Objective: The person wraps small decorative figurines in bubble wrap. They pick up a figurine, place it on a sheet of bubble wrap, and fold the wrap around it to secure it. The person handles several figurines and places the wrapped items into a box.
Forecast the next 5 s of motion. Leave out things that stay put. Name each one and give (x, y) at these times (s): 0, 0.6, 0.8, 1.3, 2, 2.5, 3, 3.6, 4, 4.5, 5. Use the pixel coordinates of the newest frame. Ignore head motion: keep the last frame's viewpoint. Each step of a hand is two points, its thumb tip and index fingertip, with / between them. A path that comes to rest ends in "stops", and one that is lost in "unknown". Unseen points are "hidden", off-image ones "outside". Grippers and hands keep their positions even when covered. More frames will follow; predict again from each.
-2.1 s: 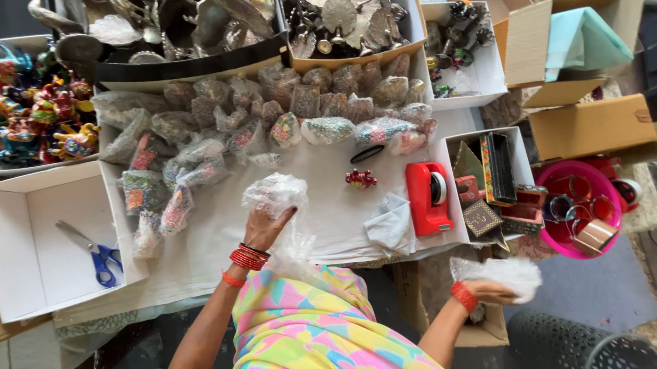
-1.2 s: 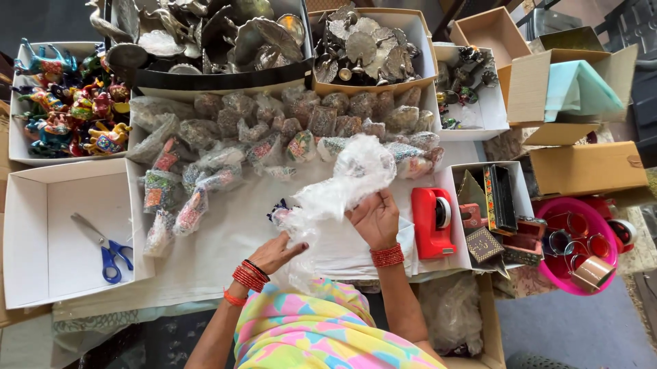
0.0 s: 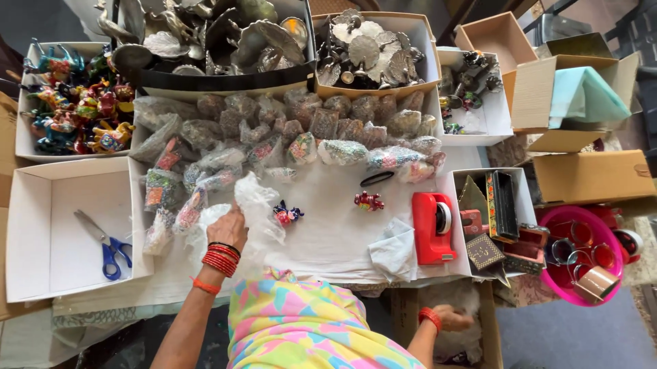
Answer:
clear bubble wrap sheet: (457, 313) (501, 275) (505, 286) (438, 223) (215, 186) (215, 186) (233, 190) (231, 168) (239, 168) (207, 170) (194, 168)
crumpled white plastic wrap: (249, 210) (255, 211) (255, 213) (260, 206) (312, 205) (319, 220) (308, 223) (298, 222) (302, 224) (307, 221) (313, 226)
left hand: (244, 226)/(237, 206) (259, 232)/(234, 196) (257, 235)/(237, 201) (260, 224)/(242, 192) (321, 234)/(324, 226) (313, 263)/(315, 256) (289, 205)/(281, 189) (257, 179)/(271, 178) (264, 177)/(278, 178) (234, 174)/(241, 169) (220, 171)/(227, 167)
right hand: (461, 306)/(466, 310) (518, 283)/(519, 281) (532, 294)/(534, 287) (487, 210)/(477, 197) (333, 216)/(332, 206) (337, 235)/(338, 221) (340, 237)/(339, 222) (303, 234)/(333, 193) (302, 235)/(313, 205) (342, 206)/(333, 203) (356, 207)/(356, 193)

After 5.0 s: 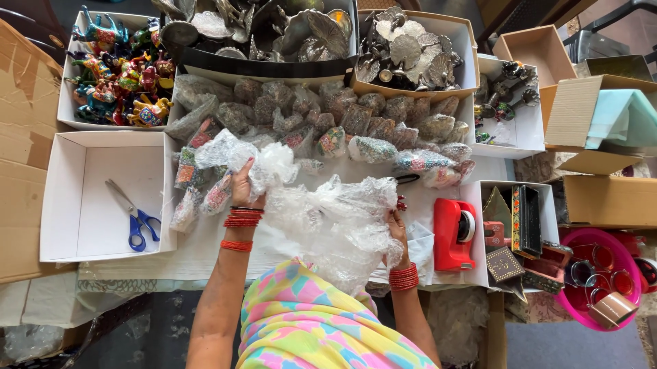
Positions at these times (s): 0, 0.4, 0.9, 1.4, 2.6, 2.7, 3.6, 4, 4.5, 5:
clear bubble wrap sheet: (234, 157) (297, 169) (289, 145) (255, 149) (247, 269) (236, 267) (185, 218) (180, 194) (272, 134) (384, 174)
crumpled white plastic wrap: (337, 223) (338, 210) (330, 229) (424, 273) (100, 120) (78, 153) (113, 172) stops
left hand: (250, 159)/(257, 156) (315, 177)/(321, 174) (310, 167)/(312, 168) (273, 160)/(267, 168) (296, 263)/(286, 261) (288, 261)/(278, 260) (268, 229)/(265, 227) (260, 223)/(254, 213) (312, 195)/(306, 170) (315, 188)/(296, 171)
right hand: (383, 210)/(383, 194) (315, 239)/(369, 192) (349, 217)/(349, 204) (390, 218)/(392, 206) (149, 135)/(154, 109) (125, 170)/(113, 142) (116, 190)/(83, 168) (155, 174)/(141, 165) (308, 189)/(322, 151) (409, 163)/(398, 153)

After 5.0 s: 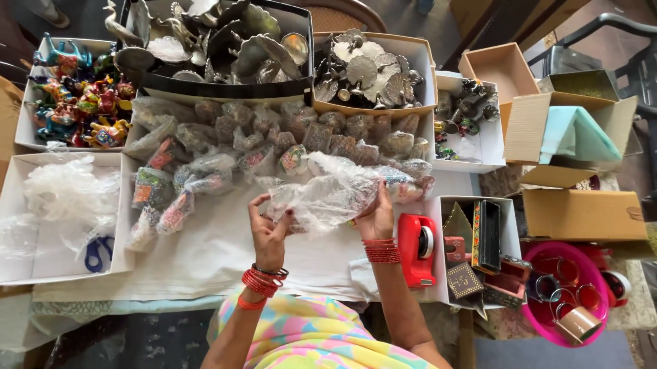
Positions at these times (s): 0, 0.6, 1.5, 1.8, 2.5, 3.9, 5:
clear bubble wrap sheet: (326, 195) (357, 185) (303, 194) (324, 198) (288, 190) (314, 208) (303, 221)
left hand: (290, 211)/(272, 196) (271, 203)/(251, 184) (298, 187)/(314, 188) (308, 187)/(318, 181) (276, 192)/(285, 180) (311, 205)/(322, 206) (307, 211)/(305, 226)
right hand: (383, 183)/(372, 174) (414, 177)/(398, 163) (355, 213)/(353, 208) (365, 217)/(359, 213) (369, 219)/(362, 211) (356, 228)/(365, 202) (347, 233)/(341, 229)

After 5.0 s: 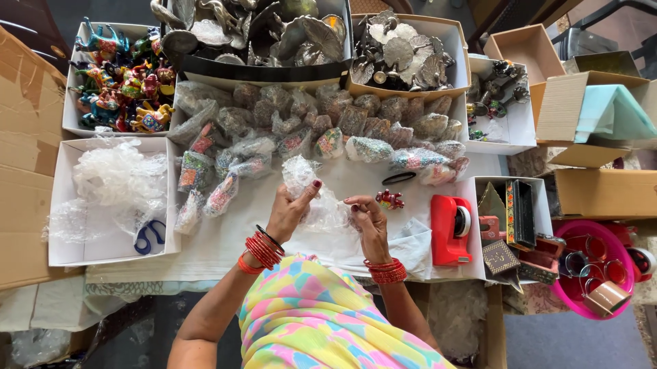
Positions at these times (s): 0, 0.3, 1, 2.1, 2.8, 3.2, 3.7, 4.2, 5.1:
clear bubble wrap sheet: (313, 197) (313, 193) (309, 189) (318, 190) (321, 192) (322, 192) (325, 195) (332, 189) (314, 192)
left hand: (318, 186)/(315, 201) (325, 190)/(326, 206) (332, 193)/(329, 197) (345, 206)/(339, 204) (346, 197)/(343, 203) (344, 195)/(342, 206) (342, 191)/(341, 204) (334, 210)/(340, 185) (335, 210)/(341, 209)
right hand: (358, 209)/(352, 205) (348, 211)/(342, 199) (332, 224)/(337, 207) (366, 211)/(363, 204) (356, 220)/(360, 219) (373, 220)/(373, 215) (372, 219)/(373, 202) (373, 220)/(392, 190) (356, 221)/(361, 207)

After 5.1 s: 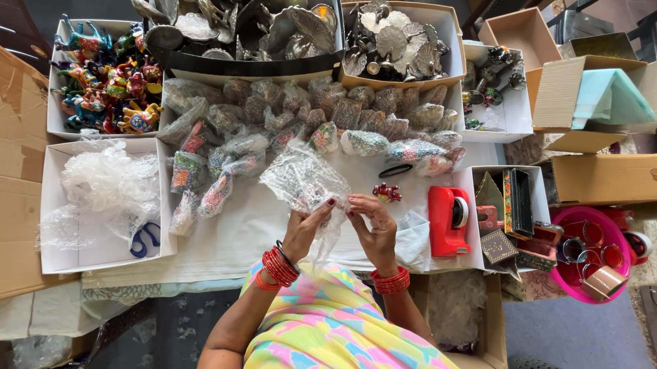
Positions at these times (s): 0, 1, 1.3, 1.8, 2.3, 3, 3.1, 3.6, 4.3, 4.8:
clear bubble wrap sheet: (306, 187) (313, 192) (302, 201) (307, 205) (309, 204) (312, 204) (310, 201) (310, 206) stops
left hand: (329, 204)/(335, 203) (342, 226)/(341, 206) (327, 227)/(327, 207) (315, 200)/(327, 194) (320, 205)/(331, 198) (317, 202)/(334, 198) (321, 204)/(337, 197) (340, 218)/(342, 207) (315, 208)/(337, 194) (307, 212)/(326, 193)
right hand: (350, 214)/(354, 200) (373, 186)/(370, 183) (406, 173)/(407, 170) (384, 213)/(384, 216) (333, 218)/(347, 201) (342, 217)/(347, 197) (342, 216)/(349, 196) (350, 206)/(356, 197) (359, 200)/(358, 199) (370, 198)/(368, 195)

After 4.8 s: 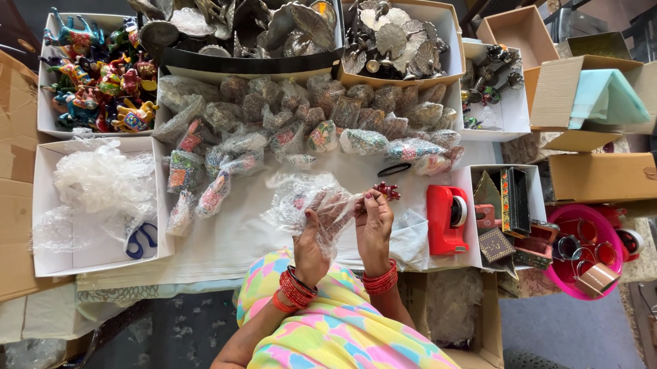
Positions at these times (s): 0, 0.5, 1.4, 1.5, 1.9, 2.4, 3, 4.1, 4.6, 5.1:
clear bubble wrap sheet: (311, 205) (276, 197) (286, 192) (284, 192) (289, 194) (295, 196) (294, 200) (314, 218) (311, 222) (302, 227)
left hand: (307, 211)/(326, 192) (267, 204)/(290, 189) (315, 202)/(318, 202) (315, 200)/(319, 201) (317, 199)/(323, 202) (312, 197)/(327, 198) (335, 211)/(331, 201) (328, 231)/(335, 218) (326, 233)/(328, 228) (330, 236)/(322, 239)
right hand: (370, 196)/(368, 193) (411, 188)/(411, 187) (336, 215)/(344, 206) (337, 215)/(343, 211) (348, 209)/(347, 212) (351, 211)/(350, 212) (344, 219)/(351, 212) (360, 211)/(369, 209) (357, 214)/(368, 212) (351, 219)/(357, 208)

